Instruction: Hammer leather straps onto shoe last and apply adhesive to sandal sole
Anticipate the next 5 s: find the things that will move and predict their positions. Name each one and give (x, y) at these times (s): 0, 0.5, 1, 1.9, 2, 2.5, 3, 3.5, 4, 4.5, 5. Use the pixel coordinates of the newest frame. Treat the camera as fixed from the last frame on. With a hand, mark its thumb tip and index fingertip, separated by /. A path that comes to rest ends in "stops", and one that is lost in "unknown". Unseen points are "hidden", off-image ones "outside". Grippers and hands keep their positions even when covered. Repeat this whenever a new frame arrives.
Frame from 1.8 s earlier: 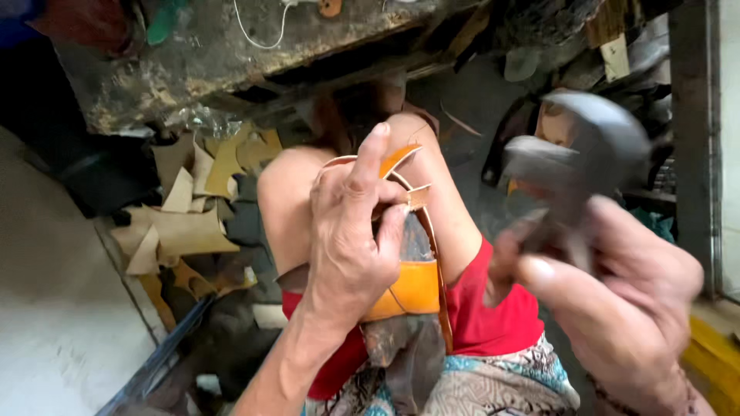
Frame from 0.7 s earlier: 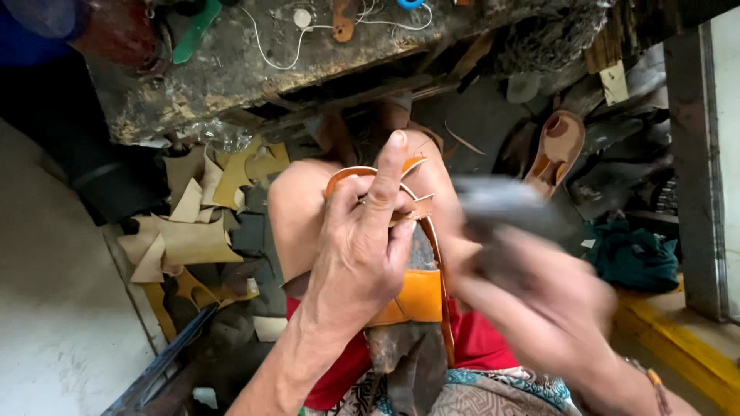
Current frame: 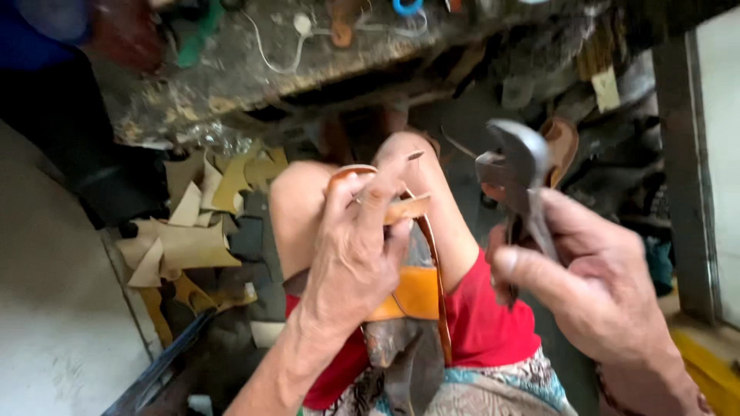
orange leather sandal on shoe last: (409, 287) (408, 288) (408, 288) (408, 288) (408, 287) (408, 295) (404, 291) (405, 287) (406, 293) (409, 292) (399, 271)
metal lasting pliers with hammer head: (523, 191) (491, 206) (558, 194) (695, 301) (685, 325) (447, 244) (652, 206) (656, 141) (605, 98) (444, 219) (492, 29)
left hand: (400, 214)/(401, 159) (408, 230)/(409, 204) (407, 243)/(408, 199) (394, 232)/(389, 194) (395, 234)/(382, 187) (393, 238)/(382, 192) (392, 240)/(378, 189) (394, 234)/(374, 182) (399, 236)/(356, 181) (395, 235)/(353, 175) (355, 218)/(348, 164)
right hand: (498, 258)/(492, 201) (485, 275)/(512, 177) (511, 285)/(578, 177) (684, 328)/(613, 289) (589, 350)/(523, 319) (447, 286)/(448, 214) (587, 305)/(558, 267) (613, 266)/(574, 255) (539, 269)/(605, 130) (472, 267)/(442, 191) (478, 88)/outside

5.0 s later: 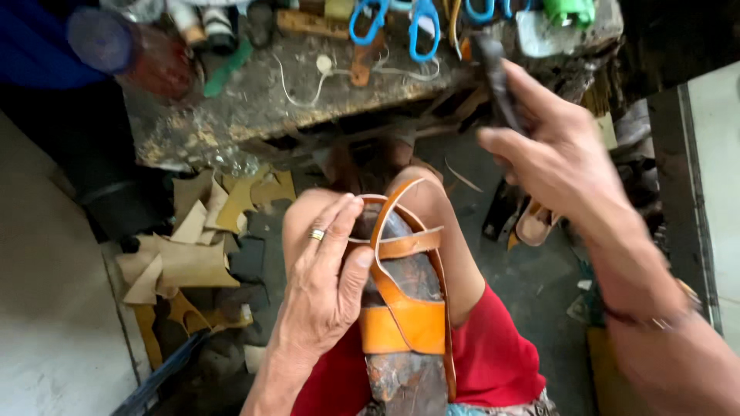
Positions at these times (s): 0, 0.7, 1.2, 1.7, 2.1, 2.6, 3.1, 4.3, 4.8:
orange leather sandal on shoe last: (405, 306) (389, 321) (401, 358) (402, 366) (448, 334) (457, 309) (466, 344) (378, 333) (383, 335)
metal lasting pliers with hammer head: (497, 83) (475, 60) stops
left hand: (365, 253)/(359, 200) (353, 240)/(352, 205) (369, 276)/(363, 234) (335, 342)/(306, 267) (335, 331)/(323, 279) (318, 368)/(292, 325) (355, 355)/(349, 288) (354, 257)/(350, 229) (384, 274)/(375, 269)
right hand: (484, 136)/(490, 57) (466, 128)/(460, 85) outside/(433, 287) outside/(415, 292) (527, 287)/(441, 284) (491, 238)/(423, 277) (476, 244)/(459, 274) (446, 324)/(444, 290) (392, 269)/(401, 233)

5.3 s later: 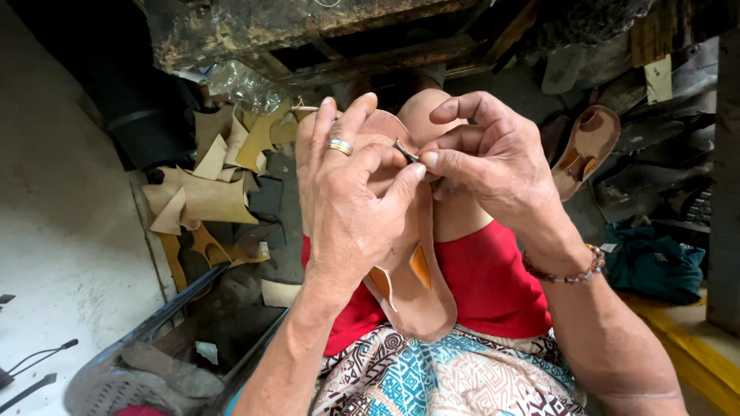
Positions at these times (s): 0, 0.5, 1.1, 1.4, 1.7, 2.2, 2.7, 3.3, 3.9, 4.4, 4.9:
orange leather sandal on shoe last: (407, 237) (405, 235) (406, 232) (404, 231) (399, 227) (407, 231) (402, 223) (419, 216) (413, 227) (406, 226) (404, 226)
left hand: (421, 165)/(402, 171) (408, 159)/(398, 170) (390, 170)/(388, 177) (391, 168)/(386, 170) (401, 160)/(390, 161) (398, 166)/(390, 166) (401, 148)/(391, 154) (398, 140)/(400, 146) (392, 146)/(392, 154) (392, 179)/(403, 163) (408, 173)/(410, 175)
right hand: (429, 153)/(440, 121) (421, 158)/(444, 124) (427, 157)/(459, 136) (423, 156)/(448, 130) (404, 170)/(417, 114) (420, 150)/(440, 104) (414, 162)/(425, 115) (417, 139)/(437, 102) (422, 144)/(450, 109) (416, 155)/(437, 125) (426, 168)/(435, 122)

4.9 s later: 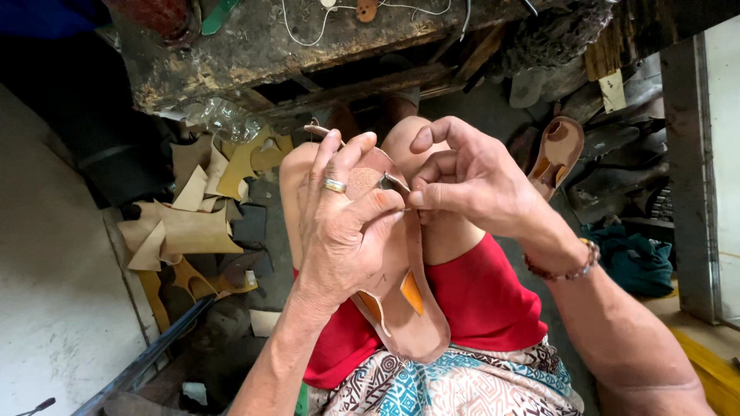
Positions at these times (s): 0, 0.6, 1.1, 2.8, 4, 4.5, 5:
green utility knife: hidden hidden hidden hidden (652, 27) (474, 253) (463, 262)
left hand: (397, 202)/(399, 204) (393, 203)/(400, 208) (394, 207)/(401, 198) (389, 181)/(382, 186) (382, 181)/(377, 182) stops
right hand: (414, 197)/(419, 152) (420, 193)/(445, 152) (415, 199)/(437, 156) (410, 171)/(428, 142) (687, 39)/(666, 44) (509, 298)/(502, 254) (491, 307)/(480, 265)

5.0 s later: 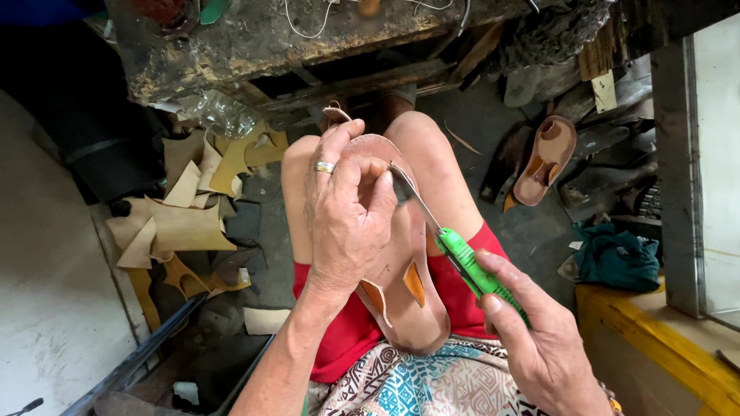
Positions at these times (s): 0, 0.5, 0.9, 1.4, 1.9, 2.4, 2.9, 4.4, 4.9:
orange leather sandal on shoe last: (395, 248) (395, 246) (397, 242) (401, 244) (405, 243) (405, 242) (396, 239) (407, 234) (399, 231)
green utility knife: (462, 257) (455, 255) (455, 254) (449, 249) (454, 254) (464, 264) (468, 280) hidden (512, 196)
small grey strap lining scrap: hidden hidden hidden hidden (397, 189) (398, 189) (366, 185) hidden hidden
left hand: (383, 174)/(379, 181) (381, 176)/(378, 179) (379, 171)/(374, 171) (382, 174)/(382, 181) (387, 177)/(385, 184) (380, 182)/(382, 187) (343, 178)/(350, 179) (379, 165)/(385, 163) (386, 221)/(380, 221)
right hand: (491, 301)/(480, 260) (477, 304)/(471, 257) (479, 302)/(473, 257) (476, 294)/(470, 252) (480, 300)/(472, 258) (493, 314)/(483, 270) (497, 327)/(488, 284) unknown

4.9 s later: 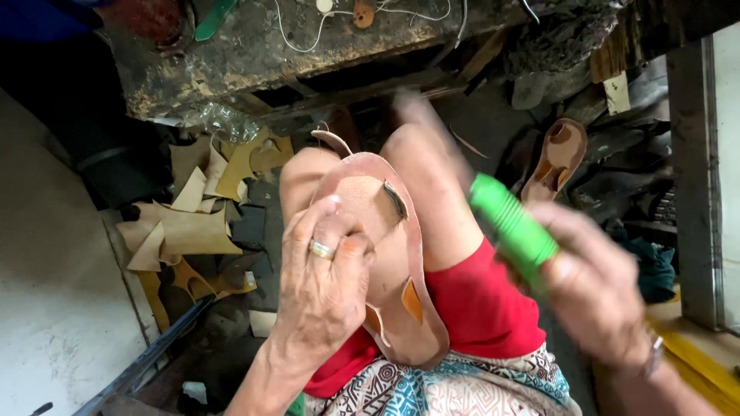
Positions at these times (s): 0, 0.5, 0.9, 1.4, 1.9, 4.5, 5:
orange leather sandal on shoe last: (384, 257) (388, 263) (379, 260) (389, 262) (398, 262) (175, 335) (183, 334)
green utility knife: (504, 217) (465, 270) (466, 270) outside outside outside outside
round blue jar lid: outside outside outside outside outside (108, 36) (85, 44)
left hand: (369, 247)/(366, 245) (373, 248)/(370, 243) (307, 238)/(312, 234) (330, 229)/(328, 201) (353, 227)/(362, 177) (48, 318)/(124, 253) (64, 315)/(130, 254)
right hand: (550, 263)/(528, 208) (506, 304)/(483, 272) (506, 302)/(486, 270) outside outside (167, 59)/outside unknown

